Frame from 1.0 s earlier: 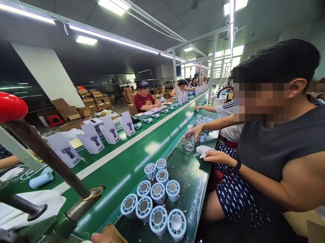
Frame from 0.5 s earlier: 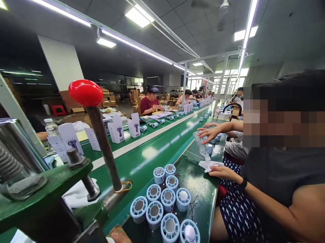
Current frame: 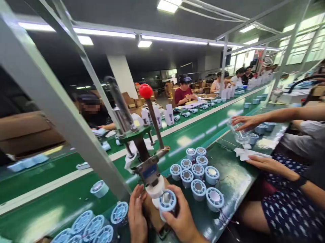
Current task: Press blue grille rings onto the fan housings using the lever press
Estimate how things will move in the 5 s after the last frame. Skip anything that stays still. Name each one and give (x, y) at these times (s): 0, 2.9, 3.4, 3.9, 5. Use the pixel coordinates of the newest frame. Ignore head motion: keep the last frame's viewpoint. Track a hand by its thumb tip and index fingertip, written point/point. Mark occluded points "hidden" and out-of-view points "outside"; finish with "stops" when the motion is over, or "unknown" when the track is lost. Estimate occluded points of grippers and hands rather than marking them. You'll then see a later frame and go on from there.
blue fan housing: (168, 204) (224, 175) stops
left hand: (135, 200)/(138, 190) (91, 229)/(89, 209) unknown

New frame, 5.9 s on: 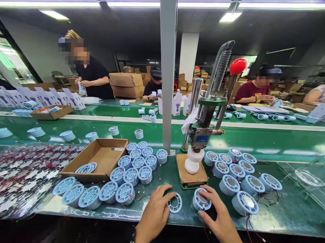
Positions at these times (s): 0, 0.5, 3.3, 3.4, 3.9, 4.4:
press lever with red knob: (228, 93) (228, 93) (255, 129) (233, 94) (226, 93) (226, 93)
blue fan housing: (202, 200) (204, 199) (191, 165) (193, 163) (202, 159) (205, 156)
left hand: (162, 207)/(177, 195) (173, 209)/(180, 189) (194, 168)/(189, 151) (193, 170)/(190, 155) (150, 128)/(151, 125) (164, 123)/(162, 121)
right hand: (200, 208)/(198, 193) (204, 210)/(202, 192) (299, 115)/(276, 114) (267, 48)/(239, 60) (188, 161)/(199, 149) (189, 160)/(199, 147)

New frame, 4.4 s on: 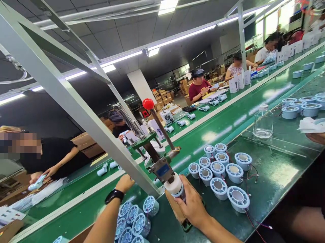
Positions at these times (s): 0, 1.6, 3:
blue fan housing: (179, 194) (250, 196) (250, 196)
right hand: (180, 195)/(179, 176) outside/(161, 240) outside

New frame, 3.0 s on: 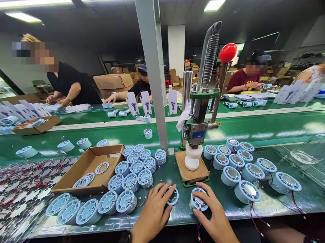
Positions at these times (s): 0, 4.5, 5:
blue fan housing: (199, 200) (193, 160) (290, 177)
blue grille ring: (172, 196) hidden (293, 174)
right hand: (198, 209)/(192, 196) (188, 158)/(199, 146) (274, 176)/(289, 167)

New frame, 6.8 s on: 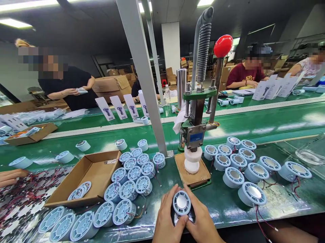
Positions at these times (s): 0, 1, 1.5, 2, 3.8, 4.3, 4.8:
press lever with red knob: (217, 81) (212, 92) (213, 91) (213, 90) (216, 85) stops
blue fan housing: (181, 205) (190, 169) (190, 168) (190, 168) (191, 157) hidden hidden
blue grille ring: (181, 202) hidden hidden hidden (190, 155) hidden hidden
blue fan housing: hidden hidden (121, 148) (143, 136) hidden (166, 192) (167, 200)
left hand: (183, 216)/(177, 187) (197, 169)/(194, 153) (135, 149)/(137, 142) (147, 137)/(143, 135) unknown
right hand: (187, 216)/(183, 187) (218, 45)/(211, 47) unknown

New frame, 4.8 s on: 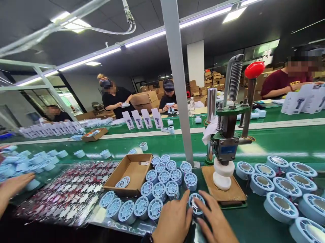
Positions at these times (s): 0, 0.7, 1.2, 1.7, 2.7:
blue fan housing: (197, 205) hidden hidden (234, 223) (234, 223)
blue grille ring: hidden (124, 182) (127, 185) (140, 170) (206, 212)
left hand: (189, 210)/(188, 191) (130, 177)/(130, 173) (133, 181)/(132, 179) (144, 170)/(146, 168) (206, 220)/(201, 195)

